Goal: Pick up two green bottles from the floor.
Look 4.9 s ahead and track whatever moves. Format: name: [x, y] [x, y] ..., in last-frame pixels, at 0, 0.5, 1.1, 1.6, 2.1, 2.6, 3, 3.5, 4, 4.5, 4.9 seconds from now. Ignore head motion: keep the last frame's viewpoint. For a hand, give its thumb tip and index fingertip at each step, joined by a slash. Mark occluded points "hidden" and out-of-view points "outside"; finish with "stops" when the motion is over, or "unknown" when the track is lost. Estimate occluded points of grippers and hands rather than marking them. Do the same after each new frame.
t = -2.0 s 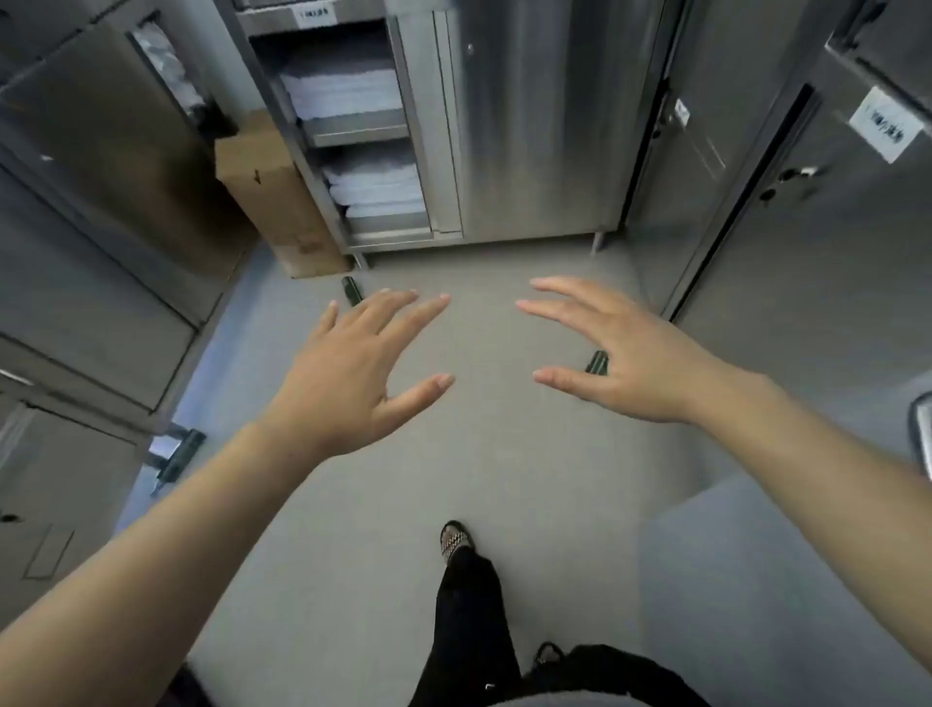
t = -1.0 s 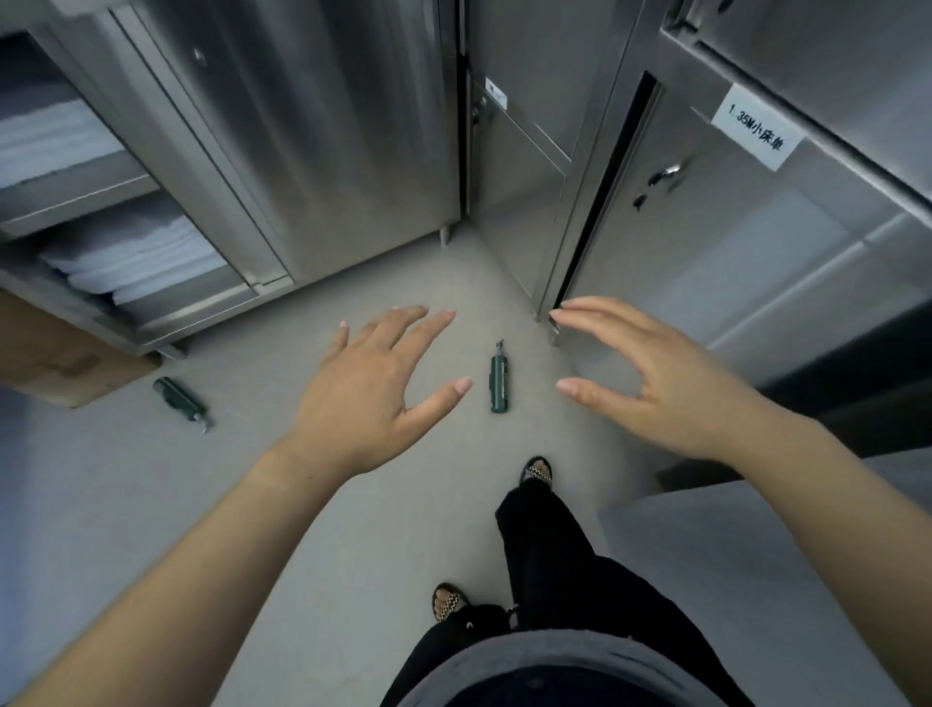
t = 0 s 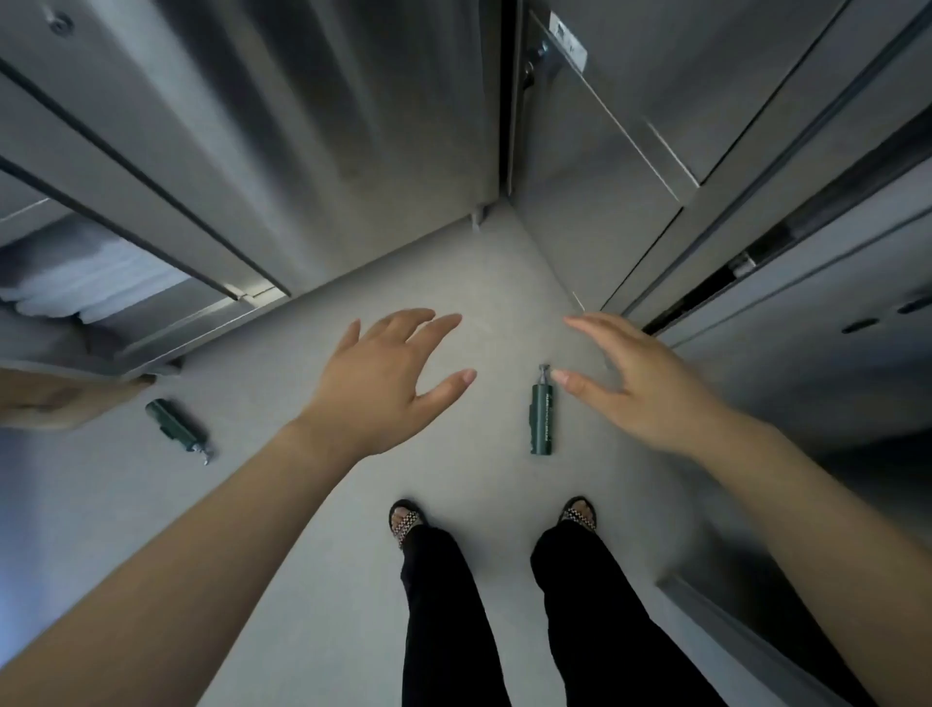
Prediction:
green pump bottle: [540, 417] [540, 417] [540, 417] [531, 419] [527, 421] [498, 390] [483, 308] [58, 376] outside outside outside
left hand: [468, 368]/[456, 312] [490, 387]/[492, 368] [491, 409]/[495, 386] [487, 411]/[490, 386] [482, 412]/[486, 389] [440, 384]/[436, 360] [376, 306]/[360, 265] outside outside outside outside
right hand: [558, 371]/[559, 312] [525, 387]/[537, 365] [527, 406]/[542, 385] [523, 413]/[539, 390] [519, 416]/[536, 391] [486, 386]/[503, 350] [458, 308]/[482, 220] [94, 382]/[29, 215] outside outside outside

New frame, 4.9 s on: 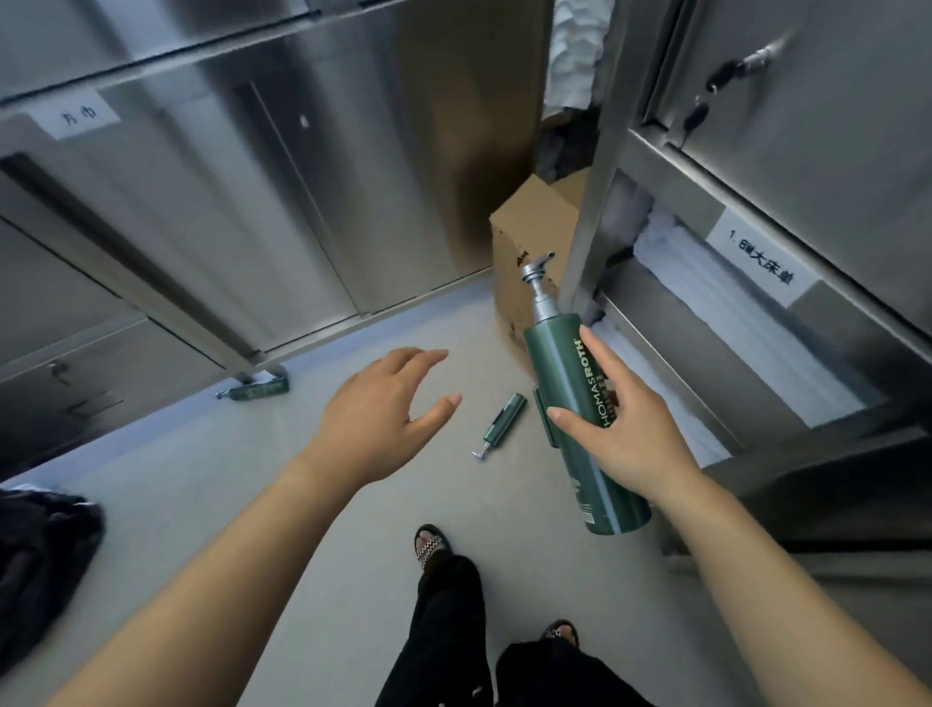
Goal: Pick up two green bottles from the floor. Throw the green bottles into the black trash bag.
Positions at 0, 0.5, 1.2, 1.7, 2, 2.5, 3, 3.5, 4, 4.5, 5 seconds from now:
green pump bottle: [584, 418] [530, 314] [515, 412] [525, 438] [529, 437] [479, 411] [425, 323] [304, 252] [256, 161] [124, 174] outside
green pump bottle: [504, 421] [504, 421] [504, 421] [504, 421] [504, 422] [438, 410] [370, 329] [224, 268] [180, 197] [48, 236] outside
left hand: [456, 394]/[448, 348] [434, 315]/[432, 294] [482, 403]/[480, 392] [501, 420]/[499, 403] [507, 429]/[505, 405] [443, 413]/[432, 391] [378, 335]/[358, 297] [237, 276]/[190, 222] [195, 198]/[141, 153] [69, 229]/outside outside
right hand: [549, 411]/[582, 323] [514, 320]/[536, 263] [507, 414]/[520, 385] [518, 438]/[532, 413] [521, 435]/[536, 412] [470, 411]/[476, 386] [414, 326]/[424, 290] [295, 260]/[303, 199] [242, 171]/[235, 117] [105, 183]/[74, 134] outside

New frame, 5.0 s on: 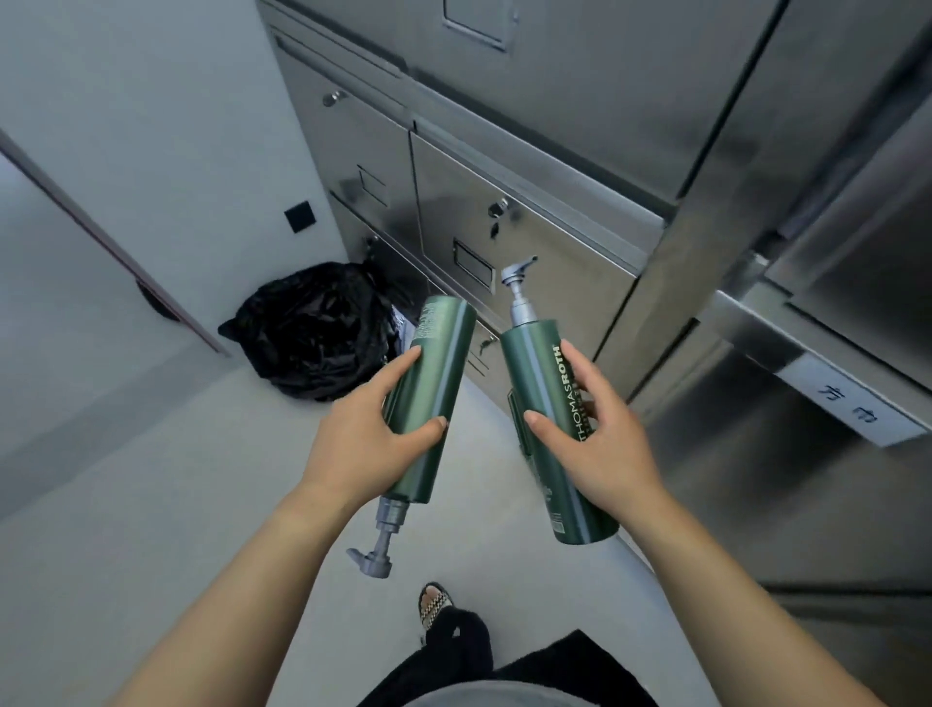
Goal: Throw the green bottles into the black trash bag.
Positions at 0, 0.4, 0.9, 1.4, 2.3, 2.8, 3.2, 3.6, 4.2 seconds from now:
green pump bottle: [556, 427] [424, 293] [340, 174] [284, 168] [299, 276] [354, 338] [352, 360] [352, 356] [360, 358]
green pump bottle: [425, 402] [298, 283] [241, 181] [197, 151] [247, 249] [310, 330] [313, 347] [322, 322] [323, 328]
left hand: [443, 420]/[419, 341] [315, 296]/[285, 236] [255, 186]/[222, 137] [201, 150]/[190, 111] [243, 245]/[247, 218] [311, 331]/[309, 309] [313, 349]/[311, 328] [320, 328]/[314, 307] [329, 362]/[332, 352]
right hand: [527, 415]/[564, 337] [391, 278]/[408, 213] [309, 152]/[319, 105] [253, 148]/[275, 112] [279, 255]/[304, 234] [342, 329]/[359, 312] [341, 352]/[355, 335] [340, 351]/[353, 332] [351, 353]/[364, 335]

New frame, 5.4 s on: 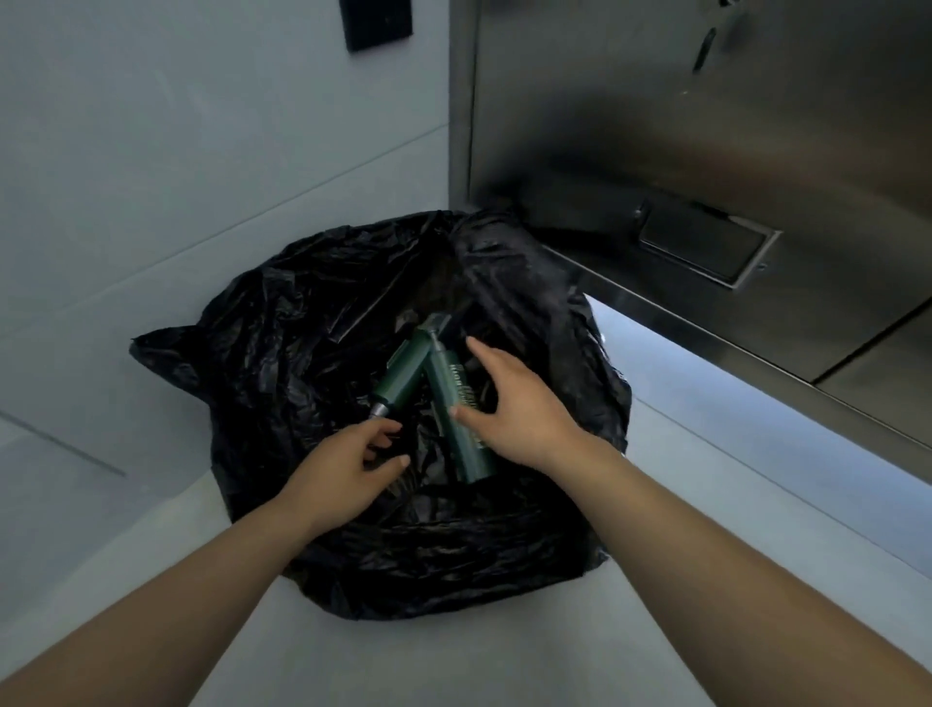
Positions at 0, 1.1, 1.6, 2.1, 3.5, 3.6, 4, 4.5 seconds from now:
green pump bottle: outside outside outside outside outside [907, 609] [621, 434] [456, 441]
left hand: [410, 456]/[405, 421] [883, 651]/[874, 592] outside outside [757, 558]/[753, 504] [714, 516]/[710, 457] [466, 444]/[455, 383] [387, 448]/[387, 403]
right hand: [446, 401]/[467, 327] outside outside outside [898, 609]/[922, 525] [859, 566]/[876, 477] [575, 391]/[596, 307] [425, 405]/[460, 351]

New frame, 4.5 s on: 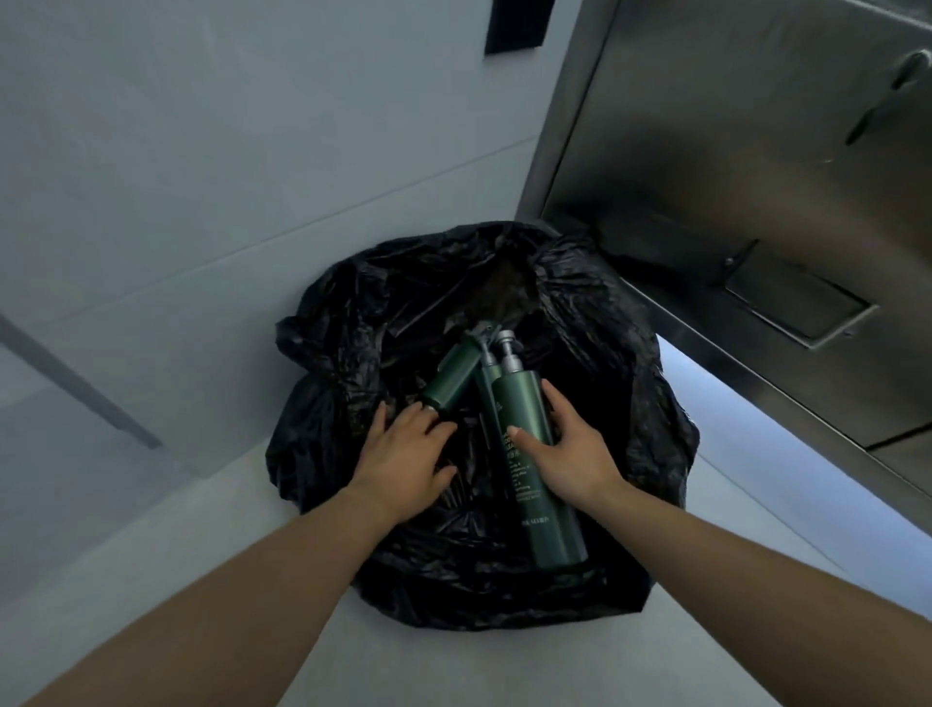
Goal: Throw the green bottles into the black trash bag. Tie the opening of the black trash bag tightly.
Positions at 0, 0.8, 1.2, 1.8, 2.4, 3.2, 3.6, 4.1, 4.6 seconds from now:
green pump bottle: [534, 464] [490, 440] stops
left hand: [457, 459]/[455, 412] [439, 438]/[432, 381] [545, 357]/[537, 305] [571, 385]/[554, 334] [568, 318]/[537, 289] [592, 309]/[586, 283] [511, 319]/[501, 276] [529, 321]/[536, 305] [514, 297]/[526, 292]
right hand: [510, 424]/[543, 372] [496, 362]/[519, 301] [627, 354]/[654, 286] [626, 358]/[650, 309] [664, 358]/[670, 314] [684, 402]/[696, 358] [563, 346]/[560, 276] [517, 387]/[527, 277] [554, 328]/[566, 323]

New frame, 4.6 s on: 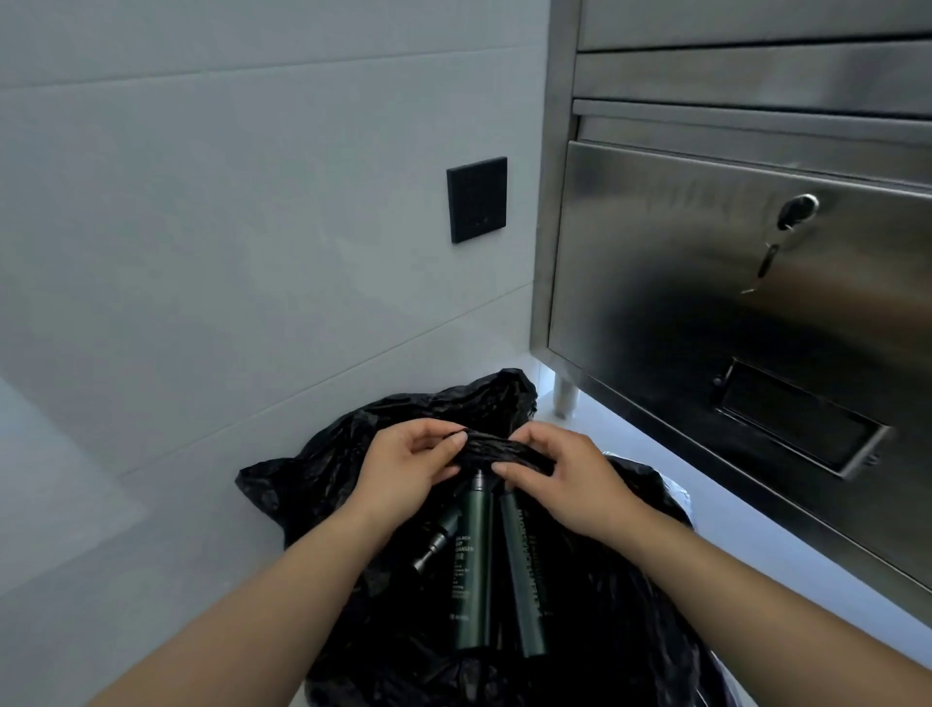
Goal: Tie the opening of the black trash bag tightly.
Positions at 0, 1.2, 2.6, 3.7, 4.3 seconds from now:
black trash bag: [488, 557] [492, 564] [527, 548] [526, 565] [531, 581]
left hand: [463, 437]/[468, 433] [406, 474]/[408, 464] [533, 388]/[537, 365] [547, 422]/[532, 399] [569, 453]/[536, 431]
right hand: [493, 466]/[503, 461] [450, 484]/[447, 474] [586, 377]/[586, 365] [539, 450]/[540, 422] [541, 431]/[541, 435]

